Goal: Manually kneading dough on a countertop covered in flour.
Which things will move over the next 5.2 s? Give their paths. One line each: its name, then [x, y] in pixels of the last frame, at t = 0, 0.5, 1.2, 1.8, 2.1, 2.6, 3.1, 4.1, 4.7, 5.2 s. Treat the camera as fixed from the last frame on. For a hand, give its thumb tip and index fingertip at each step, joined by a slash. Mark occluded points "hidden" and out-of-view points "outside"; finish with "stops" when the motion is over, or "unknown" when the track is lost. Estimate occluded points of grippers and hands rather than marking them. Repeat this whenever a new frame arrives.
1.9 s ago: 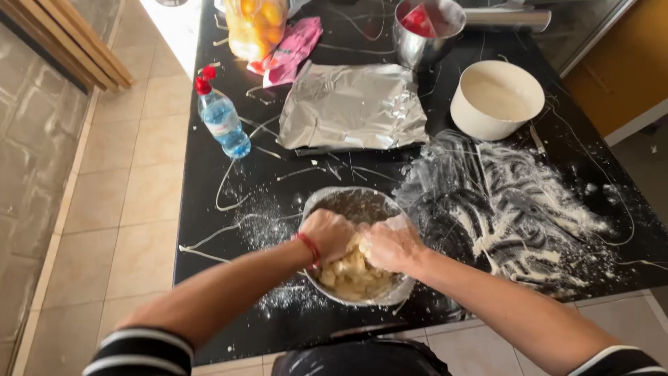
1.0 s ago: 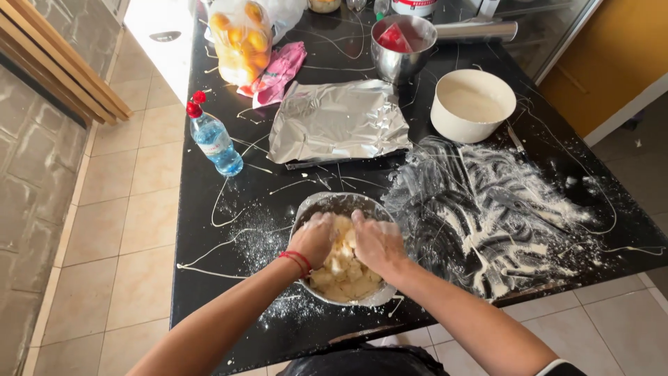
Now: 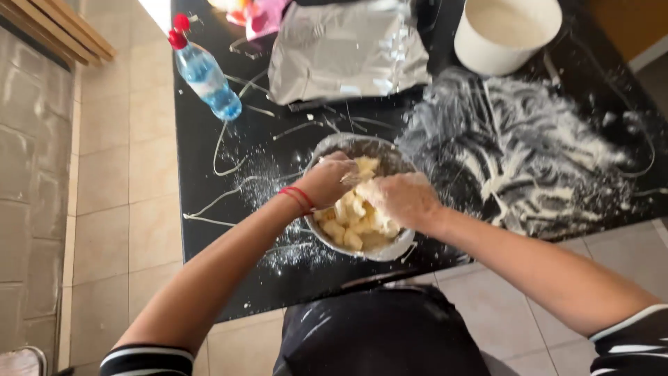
crumbly pale yellow dough: [356, 212] [354, 221] [360, 221] [362, 234] [360, 237] [338, 211] [346, 220] [353, 226] [354, 246] [352, 238]
left hand: [357, 184]/[359, 173] [342, 215]/[340, 206] [364, 247]/[348, 195] [370, 199]/[364, 187] [361, 201]/[358, 198] [328, 221]/[329, 213] [317, 209]/[301, 181] [343, 226]/[328, 181] [345, 236]/[338, 187] [338, 224]/[347, 204]
right hand: [381, 196]/[390, 194] [362, 234]/[355, 176] [360, 244]/[370, 218] [390, 239]/[392, 230] [373, 233]/[380, 233] [330, 178]/[330, 176] [351, 196]/[356, 202] [359, 186]/[352, 186] [374, 260]/[389, 255] [367, 224]/[361, 228]

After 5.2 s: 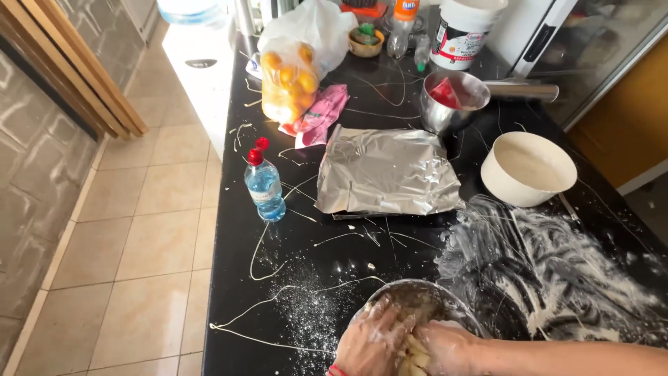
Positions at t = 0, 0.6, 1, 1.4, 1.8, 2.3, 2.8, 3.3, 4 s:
crumbly pale yellow dough: [411, 352] [419, 362] [420, 330] [431, 320] [430, 336] [417, 329] [412, 319] [414, 327] [427, 314]
left hand: [404, 339]/[413, 316] outside/[391, 345] [399, 326]/[391, 316] [407, 316]/[399, 306] [409, 316]/[411, 289] [402, 317]/[410, 294] [415, 329]/[401, 279] [401, 324]/[388, 307] [412, 312]/[396, 302]
right hand: [418, 331]/[413, 337] outside/[418, 318] [434, 296]/[441, 309] [448, 294]/[444, 290] [459, 359]/[438, 296] [417, 301]/[410, 313] [408, 314]/[412, 325] [444, 312]/[435, 291] [443, 321]/[433, 284]

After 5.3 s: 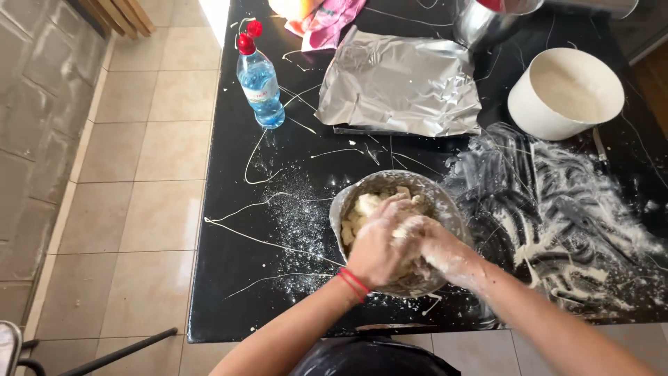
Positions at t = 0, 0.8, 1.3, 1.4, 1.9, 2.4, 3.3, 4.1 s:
crumbly pale yellow dough: [384, 225] [392, 225] [389, 227] [388, 227] [387, 227] [388, 242] [387, 230] [406, 230]
left hand: [413, 224]/[416, 213] [441, 218]/[425, 195] [444, 199]/[431, 194] [448, 210]/[436, 202] [436, 184]/[427, 183] [380, 173]/[387, 172] [393, 193]/[394, 191] [420, 194]/[407, 186]
right hand: [407, 249]/[394, 241] [448, 182]/[413, 190] [424, 181]/[397, 185] [421, 182]/[397, 184] [416, 189]/[401, 187] [400, 189]/[400, 203] [396, 221]/[396, 219] [412, 194]/[395, 213]

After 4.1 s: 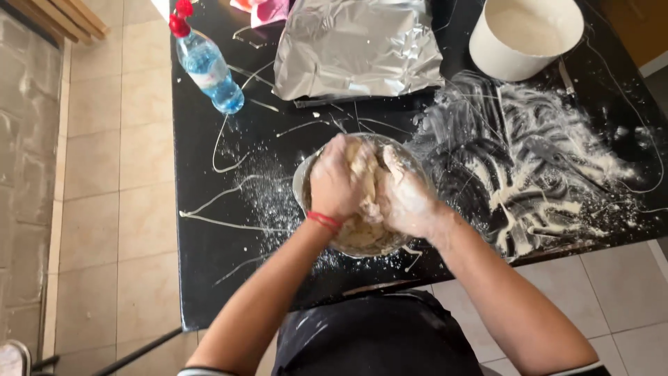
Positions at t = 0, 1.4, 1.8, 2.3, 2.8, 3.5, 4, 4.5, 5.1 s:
stainless steel mixing bowl: [362, 195] [362, 195] [362, 195] [362, 195] [355, 196] [318, 205] [377, 188] [378, 182] [380, 164]
crumbly pale yellow dough: [365, 193] [354, 208] [347, 213] [352, 213] [372, 165] stops
left hand: [373, 154]/[362, 147] [330, 195]/[326, 167] [345, 187]/[335, 169] [342, 190]/[338, 189] [282, 166]/[293, 155] [245, 188]/[278, 186] [354, 168]/[357, 148] [352, 141]/[352, 132] [341, 126]/[336, 116]
right hand: [360, 155]/[347, 178] [352, 208]/[352, 201] [336, 188]/[339, 187] [366, 197]/[357, 185] [353, 254]/[360, 253] [360, 187]/[346, 192] [422, 173]/[417, 169] [420, 180]/[425, 171] [438, 170]/[424, 168]

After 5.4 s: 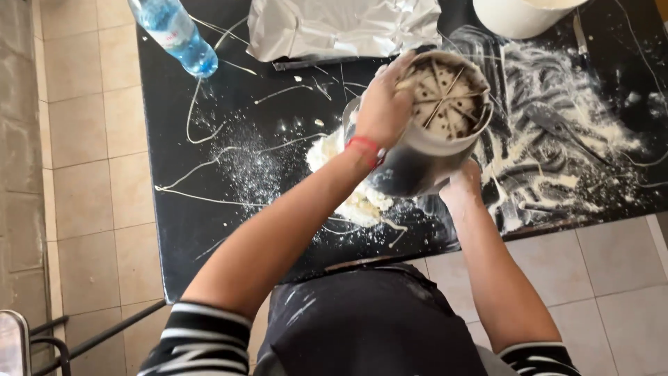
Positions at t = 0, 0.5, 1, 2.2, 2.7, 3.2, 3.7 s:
stainless steel mixing bowl: [423, 125] [431, 124] [428, 120] [256, 162] [252, 156] [222, 141] [225, 139]
left hand: [405, 89]/[412, 51] [431, 88]/[420, 25] [414, 82]/[387, 26] [232, 135]/[242, 102] [230, 137]/[254, 110] [173, 128]/[166, 107] [175, 121]/[164, 99]
right hand: [436, 140]/[425, 133] [460, 132]/[451, 125] [474, 121]/[469, 110] [250, 184]/[242, 165] [274, 170]/[281, 160] [165, 205]/[160, 171] [238, 194]/[231, 189]

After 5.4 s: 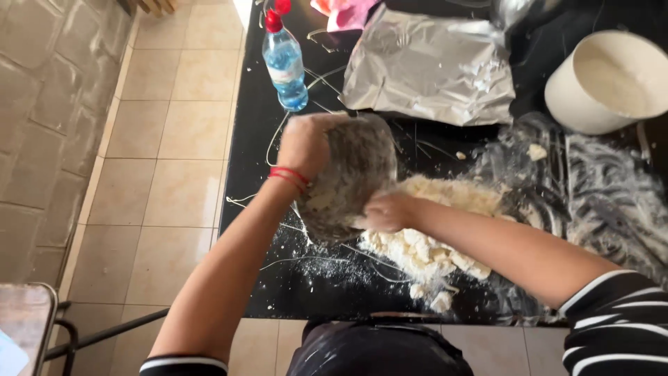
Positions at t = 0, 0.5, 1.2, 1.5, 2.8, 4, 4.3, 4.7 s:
stainless steel mixing bowl: [344, 175] [335, 175] [332, 158] [333, 171] [429, 150] [270, 129] [267, 123] [267, 123]
crumbly pale yellow dough: [438, 228] [438, 228] [438, 228] [438, 228] [438, 228] [438, 228] [442, 203] [458, 182]
left hand: [320, 128]/[350, 116] [312, 133]/[335, 117] [292, 140]/[303, 112] [300, 144]/[315, 116] [366, 201]/[344, 176] [383, 198]/[378, 198] [391, 174]/[381, 174] [447, 202]/[436, 172]
right hand: [363, 218]/[376, 213] [337, 191]/[330, 185] [299, 212]/[283, 197] [345, 185]/[353, 180] [544, 153]/[514, 143] [284, 153]/[284, 149] [484, 202]/[495, 184] [447, 239]/[444, 227]

